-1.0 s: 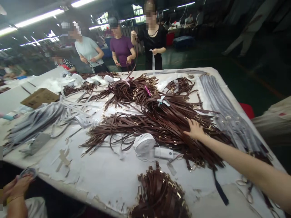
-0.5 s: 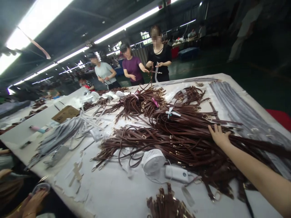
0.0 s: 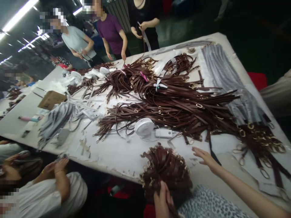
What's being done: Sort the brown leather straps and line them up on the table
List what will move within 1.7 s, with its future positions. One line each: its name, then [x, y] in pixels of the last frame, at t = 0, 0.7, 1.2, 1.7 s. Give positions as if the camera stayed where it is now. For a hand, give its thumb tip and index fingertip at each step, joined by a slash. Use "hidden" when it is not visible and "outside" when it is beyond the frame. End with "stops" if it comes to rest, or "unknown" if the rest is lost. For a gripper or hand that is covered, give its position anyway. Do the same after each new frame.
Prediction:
coiled bundle of brown leather straps: [165, 173] [202, 178] [219, 187] [222, 149]
left hand: [163, 180]/[168, 191] [192, 172]/[191, 176] [226, 191]/[213, 180] [241, 138]/[222, 138]
right hand: [195, 147]/[192, 145] [229, 176]/[228, 164] unknown

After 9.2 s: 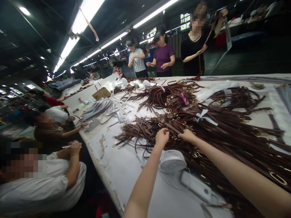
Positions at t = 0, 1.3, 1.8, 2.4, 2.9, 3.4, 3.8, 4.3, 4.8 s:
single brown leather strap with gold clasp: hidden hidden hidden hidden hidden hidden hidden [229, 145] outside
left hand: [169, 133]/[170, 132] [160, 128]/[162, 125] outside outside outside outside [155, 216]/[156, 199] [170, 192]/[169, 187] outside

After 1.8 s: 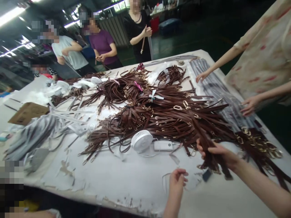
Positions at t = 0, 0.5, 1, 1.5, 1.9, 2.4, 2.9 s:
small bunch of brown leather straps: [209, 150] [256, 196] [236, 171] [200, 151] stops
single brown leather strap with gold clasp: hidden hidden hidden hidden hidden [169, 111] [206, 174]
left hand: [184, 174]/[184, 171] [207, 212]/[206, 204] outside outside [137, 190]/[135, 179] [145, 165]/[145, 163] [192, 179]/[194, 176]
right hand: [205, 150]/[197, 144] [264, 211]/[256, 206] outside/[257, 204] [233, 166]/[230, 162] [186, 119]/[184, 116] [171, 114]/[174, 118] [230, 188]/[237, 203]

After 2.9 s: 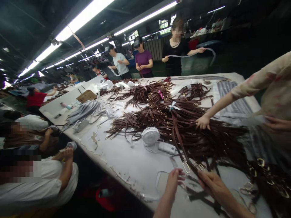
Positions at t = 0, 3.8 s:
single brown leather strap with gold clasp: [186, 159] [151, 170]
left hand: [178, 168]/[183, 172] [123, 154]/[121, 149]

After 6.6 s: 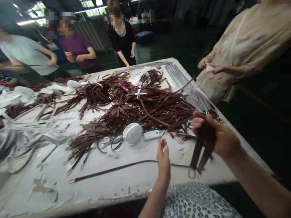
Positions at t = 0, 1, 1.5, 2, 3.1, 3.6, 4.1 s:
pair of brown leather straps with gold clasps: [205, 134] [186, 156] [179, 160] [177, 161] outside [147, 190] [149, 180]
left hand: [169, 145]/[167, 139] [194, 169]/[200, 171] [170, 150]/[173, 150] [164, 155]/[175, 155] outside [91, 200]/[89, 201] [93, 186]/[91, 175]
right hand: [206, 116]/[198, 116] [185, 126]/[181, 122] [189, 163]/[179, 164] [187, 167]/[182, 168] unknown

